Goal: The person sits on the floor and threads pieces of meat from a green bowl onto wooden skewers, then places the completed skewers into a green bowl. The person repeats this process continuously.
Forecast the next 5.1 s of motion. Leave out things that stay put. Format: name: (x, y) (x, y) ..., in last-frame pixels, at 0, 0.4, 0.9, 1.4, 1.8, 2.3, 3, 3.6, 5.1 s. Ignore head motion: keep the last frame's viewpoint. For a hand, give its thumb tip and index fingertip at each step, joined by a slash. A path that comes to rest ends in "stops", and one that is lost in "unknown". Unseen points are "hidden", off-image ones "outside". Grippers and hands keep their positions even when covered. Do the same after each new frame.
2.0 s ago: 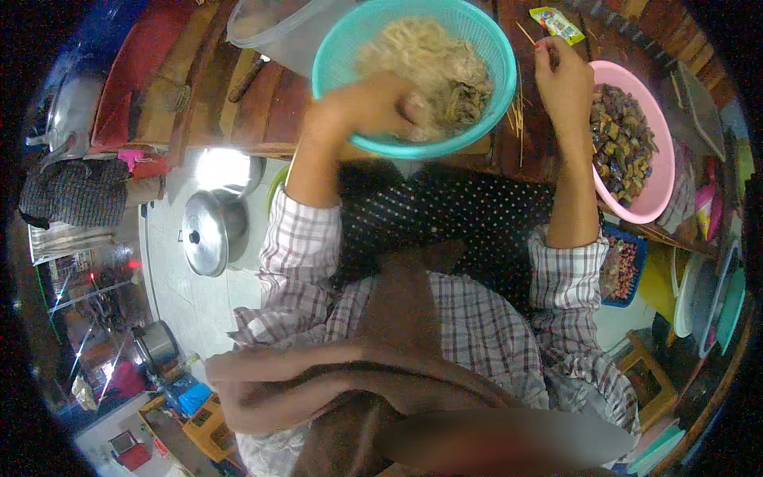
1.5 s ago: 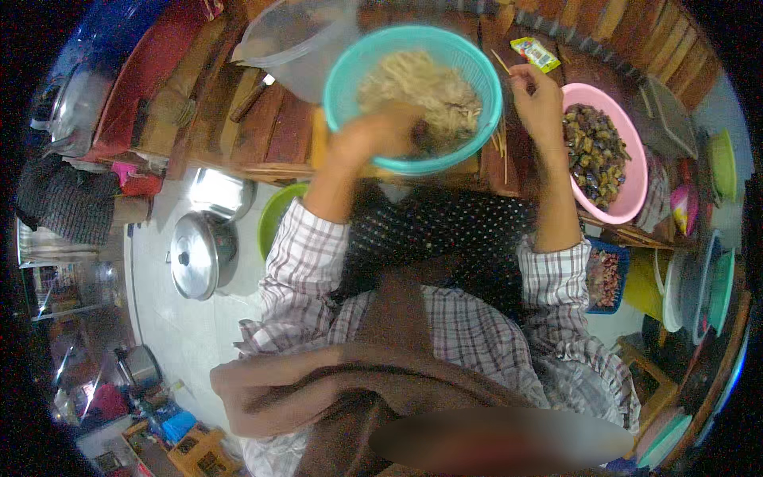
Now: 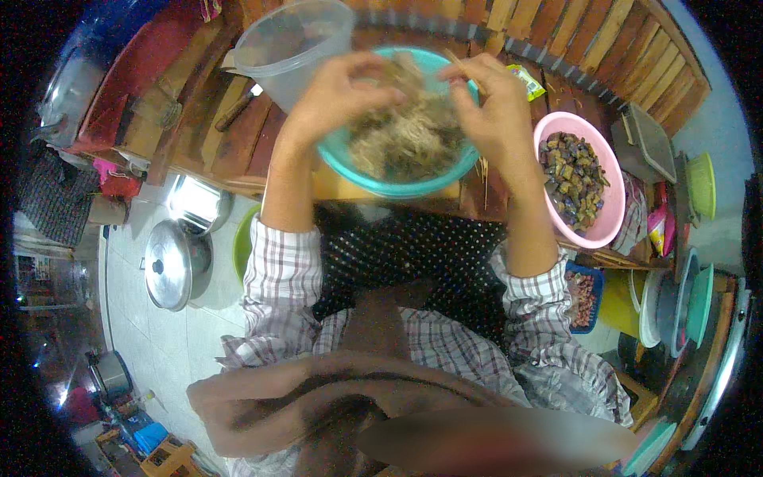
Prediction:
wooden skewer: (458, 64) (488, 67) (488, 69) (481, 74) (479, 62) (470, 58) (428, 81) (431, 84) (424, 75)
wrinkled beige piece of meat: hidden hidden hidden (424, 104) (414, 88) (387, 48) (393, 46) (418, 60) (383, 49)
left hand: (394, 97)/(387, 67) (408, 108)/(410, 81) (433, 122)/(430, 116) (419, 87)/(417, 91) (409, 67)/(414, 69) (376, 61)/(390, 54) (390, 55)/(394, 48) (412, 64)/(411, 56) (367, 49)/(362, 36)
right hand: (457, 80)/(445, 67) (479, 76)/(475, 69) (480, 80)/(479, 76) (467, 87)/(460, 80) (439, 88)/(434, 69) (451, 76)/(446, 58) (439, 97)/(427, 73) (438, 89)/(436, 84) (459, 99)/(458, 101)

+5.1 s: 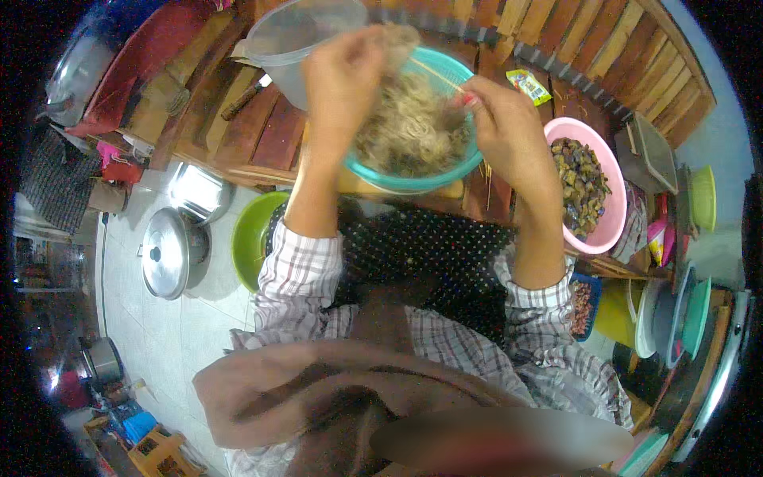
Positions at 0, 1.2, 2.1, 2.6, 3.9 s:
wooden skewer: (436, 74) (519, 24) (462, 37) hidden (434, 41)
wrinkled beige piece of meat: (397, 45) (531, 64) (487, 83) (576, 89) (479, 73)
smooth brown piece of meat: hidden (435, 73) (415, 98) (395, 106) (349, 38)
left hand: (381, 44)/(376, 31) (427, 76)/(440, 77) (431, 96)/(435, 91) (397, 70)/(404, 73) (317, 36)/(344, 22)
right hand: (470, 99)/(469, 101) (491, 77)/(492, 50) (438, 105)/(445, 80) (509, 66)/(505, 56) (496, 94)/(494, 97)

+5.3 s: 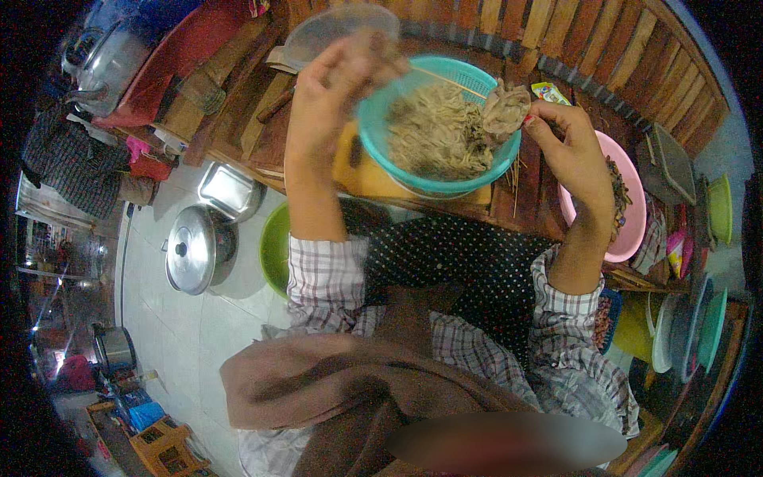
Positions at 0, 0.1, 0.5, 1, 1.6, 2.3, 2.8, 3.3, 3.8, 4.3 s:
wooden skewer: (453, 83) (454, 85) (453, 91) (455, 85) (452, 79) (452, 81) (450, 86) (450, 92) (455, 88) (463, 70)
wrinkled beige piece of meat: (505, 110) (505, 112) (497, 114) (499, 106) (495, 104) (495, 104) (488, 105) (478, 108) (476, 98) (496, 91)
smooth brown piece of meat: (380, 60) (381, 60) (386, 64) (395, 62) (375, 48) (388, 57) (407, 69) (419, 75) (436, 76) (458, 70)
left hand: (369, 61)/(371, 41) (369, 64)/(370, 42) (378, 70)/(380, 49) (385, 65)/(385, 45) (372, 52)/(371, 36) (388, 64)/(387, 42) (378, 60)/(398, 58) (398, 69)/(414, 64) (410, 62)/(426, 73) (382, 64)/(396, 64)
right hand: (528, 117)/(525, 124) (526, 118)/(524, 124) (520, 121)/(518, 128) (523, 118)/(526, 128) (521, 116)/(521, 119) (520, 115)/(521, 118) (510, 115)/(510, 119) (498, 117)/(497, 120) (495, 108)/(493, 117) (513, 104)/(512, 114)

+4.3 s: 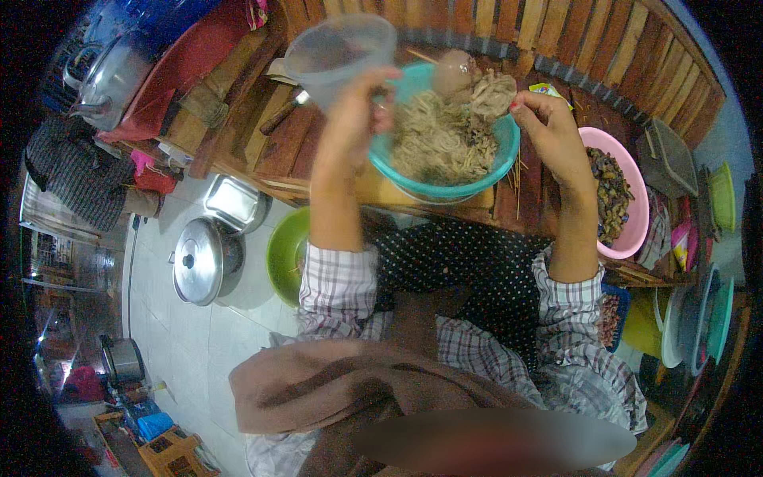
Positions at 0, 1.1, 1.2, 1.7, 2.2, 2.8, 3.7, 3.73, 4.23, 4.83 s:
wooden skewer: (459, 75) (456, 87) (455, 89) (452, 87) (450, 85) (457, 89) (442, 12) (440, 9) hidden hidden
small dark piece of meat: (384, 100) (384, 73) (386, 75) (382, 63) (391, 62) (413, 72) hidden hidden hidden hidden
left hand: (379, 73)/(393, 72) (389, 75)/(382, 65) (388, 72)/(387, 61) (369, 63)/(378, 55) (378, 64)/(386, 55) (397, 74)/(399, 65) (465, 86)/(465, 72) (464, 84)/(463, 72) (449, 57)/(452, 63) (476, 55)/(478, 55)
right hand: (509, 106)/(509, 116) (513, 109)/(517, 121) (512, 112)/(513, 120) (508, 114)/(508, 117) (505, 111)/(505, 119) (509, 113)/(507, 117) (481, 53)/(478, 45) (479, 49)/(475, 40) (452, 48)/(450, 28) (477, 34)/(484, 28)

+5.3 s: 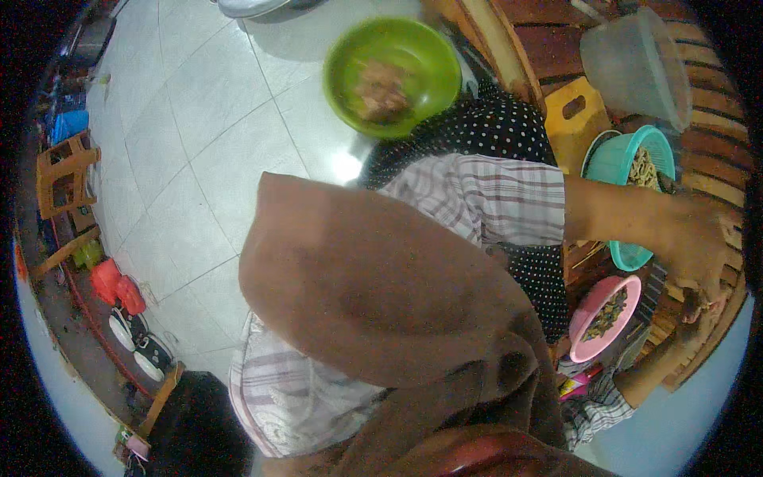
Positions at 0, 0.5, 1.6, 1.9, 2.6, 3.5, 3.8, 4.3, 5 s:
wooden skewer: hidden hidden hidden (351, 55) (396, 97) (394, 101) (394, 101) (384, 100) hidden
wrinkled beige piece of meat: hidden hidden hidden (364, 75) (410, 104) (405, 111) (403, 110) (390, 106) hidden
smooth brown piece of meat: hidden hidden hidden (353, 45) (395, 92) (392, 98) (392, 96) (381, 95) hidden
left hand: (702, 293)/(711, 302) (707, 288)/(714, 295) (628, 120)/(628, 109) (337, 25)/(339, 24) (381, 80)/(389, 79) (372, 83)/(385, 85) (370, 83)/(379, 84) (361, 82)/(361, 84) (615, 26)/(616, 14)
right hand: (712, 293)/(709, 283) (699, 303)/(716, 290) (624, 318)/(623, 309) (580, 320)/(580, 312) (580, 319)/(580, 308) (583, 317)/(581, 310) (582, 317)/(580, 312) (578, 316)/(578, 310) (590, 242)/(591, 241)

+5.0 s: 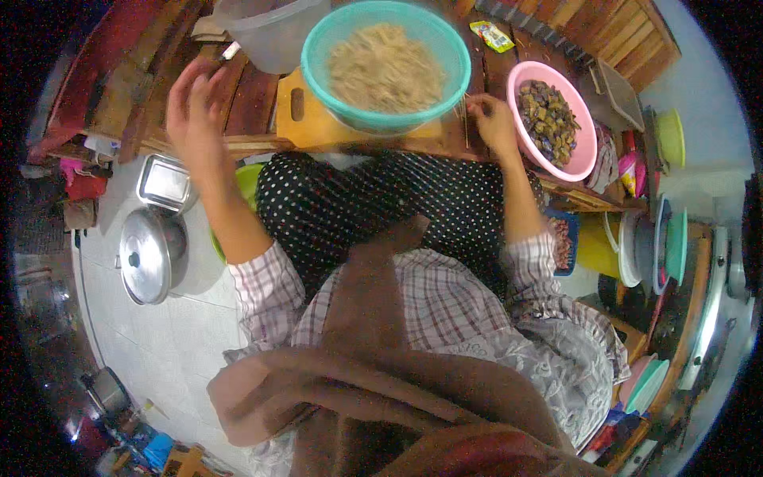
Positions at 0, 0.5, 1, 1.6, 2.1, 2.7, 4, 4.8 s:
wooden skewer: (466, 124) (466, 124) (466, 124) (475, 88) (475, 85) (476, 79) (476, 84) (482, 34)
left hand: (204, 82)/(204, 67) (393, 44)/(389, 29) (376, 45)/(378, 31) (401, 92)/(430, 79) (334, 80)/(352, 67) (407, 83)/(410, 76) (344, 45)/(353, 25) (368, 36)/(372, 20)
right hand: (472, 107)/(473, 105) (470, 92)/(472, 89) (454, 84)/(469, 91) (469, 67)/(474, 69) (472, 63)/(478, 68) (472, 61)/(475, 65) (472, 61)/(477, 64) (448, 45)/(451, 37)

